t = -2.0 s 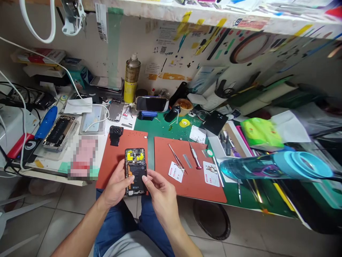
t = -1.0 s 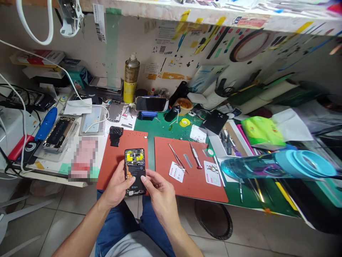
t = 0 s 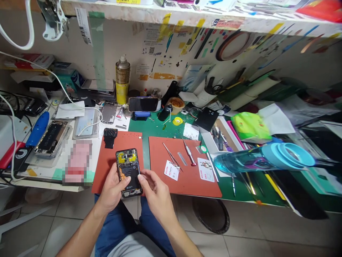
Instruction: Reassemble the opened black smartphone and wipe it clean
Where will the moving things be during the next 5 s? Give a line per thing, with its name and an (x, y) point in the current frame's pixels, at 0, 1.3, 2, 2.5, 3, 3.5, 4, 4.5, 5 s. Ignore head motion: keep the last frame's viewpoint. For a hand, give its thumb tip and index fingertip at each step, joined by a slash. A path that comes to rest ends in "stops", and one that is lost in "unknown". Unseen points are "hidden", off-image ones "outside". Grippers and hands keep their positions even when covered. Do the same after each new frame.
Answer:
opened black smartphone: (128, 173) (135, 187) (137, 186) (138, 185) (140, 188) (141, 188) (141, 186) (140, 191) (141, 193)
left hand: (131, 175)/(128, 163) (138, 183)/(136, 174) (140, 180)/(139, 176) (139, 186)/(138, 181) (139, 190)/(140, 184) (139, 191)/(140, 186) (140, 189)/(140, 184) (144, 185)/(144, 178) (141, 187)/(146, 179)
right hand: (139, 175)/(139, 173) (147, 179)/(144, 175) (145, 179)/(144, 181) (146, 184)/(145, 181) (149, 188)/(146, 186) (150, 187)/(147, 187) (151, 187)/(148, 184) (151, 184)/(147, 179) (144, 182)/(146, 179)

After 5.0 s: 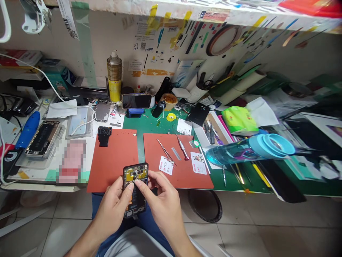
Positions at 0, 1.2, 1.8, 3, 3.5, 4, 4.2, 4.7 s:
opened black smartphone: (135, 190) (136, 187) (136, 188) (134, 193) (134, 193) (132, 193) (127, 188) (125, 167)
left hand: (135, 184)/(140, 176) (134, 184)/(140, 176) (133, 187)/(139, 179) (133, 179)/(137, 172) (135, 180)/(139, 173) (131, 180)/(137, 174) (126, 172)/(131, 168) (123, 165)/(126, 161)
right hand: (138, 178)/(140, 176) (140, 180)/(142, 176) (139, 183)/(141, 179) (140, 179)/(138, 179) (139, 179)/(138, 180) (138, 180)/(136, 177) (134, 181)/(138, 169) (124, 180)/(130, 162)

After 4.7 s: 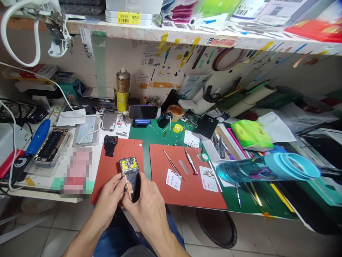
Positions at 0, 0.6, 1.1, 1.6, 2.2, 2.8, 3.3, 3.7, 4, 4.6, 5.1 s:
opened black smartphone: (131, 179) (111, 168) (106, 168) (104, 166) (106, 170) (105, 173) (109, 172) (114, 172) (113, 173) (122, 183) (136, 179)
tiny silver metal bracket: (141, 145) hidden hidden (142, 171) (142, 179) (145, 174) hidden hidden hidden hidden hidden
left hand: (130, 177)/(133, 172) (119, 170)/(106, 152) (111, 169)/(100, 152) (114, 167)/(97, 150) (121, 171)/(102, 153) (131, 175)/(95, 158) (133, 176)/(99, 158) (125, 172)/(104, 153) (124, 172)/(106, 153) (130, 188)/(123, 170) (107, 155)/(105, 149)
right hand: (130, 192)/(136, 173) (142, 144)/(142, 143) (141, 144)/(138, 144) (142, 169)/(140, 165) (144, 175)/(143, 171) (147, 172)/(143, 168) (143, 176)/(139, 166) (145, 174)/(138, 170) (144, 174)/(136, 174) (145, 190)/(133, 184) (140, 187)/(134, 184)

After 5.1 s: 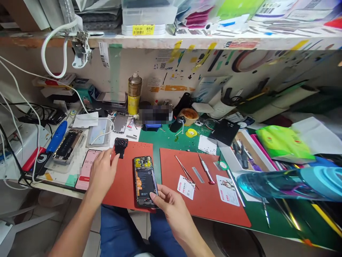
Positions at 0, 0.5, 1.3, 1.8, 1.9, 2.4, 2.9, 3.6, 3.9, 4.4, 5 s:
opened black smartphone: (145, 182) (145, 182) (145, 182) (145, 171) (145, 171) (145, 180) (146, 175) stops
black motherboard cover with camera frame and film flap: (121, 146) (121, 146) (122, 146) (148, 188) (150, 190) (145, 168) (145, 164) stops
left hand: (118, 156)/(116, 150) (111, 140)/(117, 143) (116, 139)/(119, 138) (139, 179)/(135, 173) (143, 184)/(138, 179) (133, 166)/(138, 159) (128, 172)/(142, 160) (129, 170)/(140, 161) (129, 170)/(140, 160) (129, 171)/(140, 161) (127, 173)/(140, 160)
right hand: (149, 190)/(144, 186) (151, 192)/(151, 192) (153, 194)/(155, 191) (156, 186)/(150, 184) (156, 188)/(152, 189) (152, 165)/(152, 170) (150, 160)/(152, 168) (148, 154)/(154, 170) (148, 154)/(155, 169) (147, 155)/(155, 169) (149, 158)/(155, 171)

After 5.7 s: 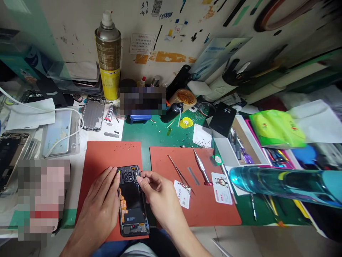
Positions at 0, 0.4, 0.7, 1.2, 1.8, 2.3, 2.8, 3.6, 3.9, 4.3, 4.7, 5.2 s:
opened black smartphone: (133, 201) (130, 215) (134, 242) outside outside outside outside outside outside outside outside outside
black motherboard cover with camera frame and film flap: (130, 183) (128, 193) (132, 213) (138, 235) (138, 236) (142, 238) (140, 235) (136, 225) (140, 224) (140, 216) (138, 210) (137, 210)
left hand: (112, 192)/(122, 175) (115, 196)/(105, 169) (121, 217)/(122, 190) (126, 240)/(128, 210) (134, 240)/(131, 213) (133, 241)/(134, 214) (127, 231)/(130, 214) (124, 225)/(127, 217) (129, 225)/(128, 201) (131, 225)/(124, 193) (138, 228)/(122, 190) (142, 231)/(120, 191)
right hand: (135, 173)/(136, 183) (136, 189)/(131, 193) (146, 212)/(135, 208) (152, 241)/(141, 224) (151, 244)/(141, 222) (155, 248)/(146, 229) (159, 240)/(148, 236) (163, 254)/(156, 225) (154, 240)/(147, 233) (149, 225)/(148, 221) (150, 222)/(147, 218) (150, 231)/(147, 217)

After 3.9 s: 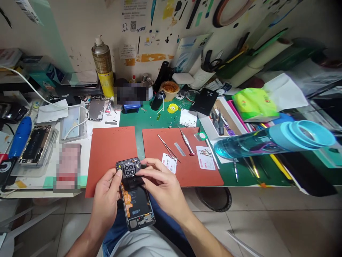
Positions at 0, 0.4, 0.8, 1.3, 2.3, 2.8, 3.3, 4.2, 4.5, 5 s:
left hand: (122, 170)/(124, 164) (124, 172)/(122, 161) (128, 174)/(120, 160) (130, 172)/(119, 161) (132, 175)/(119, 161) (130, 175)/(117, 161) (129, 174)/(116, 160) (131, 176)/(117, 161) (118, 175)/(115, 161) (122, 175)/(117, 164)
right hand: (138, 178)/(134, 174) (136, 171)/(136, 171) (136, 169)/(135, 170) (136, 173)/(136, 170) (133, 175)/(137, 169) (133, 175)/(135, 170) (136, 174)/(139, 170) (136, 172)/(140, 169) (141, 171)/(141, 166) (138, 173)/(136, 169)

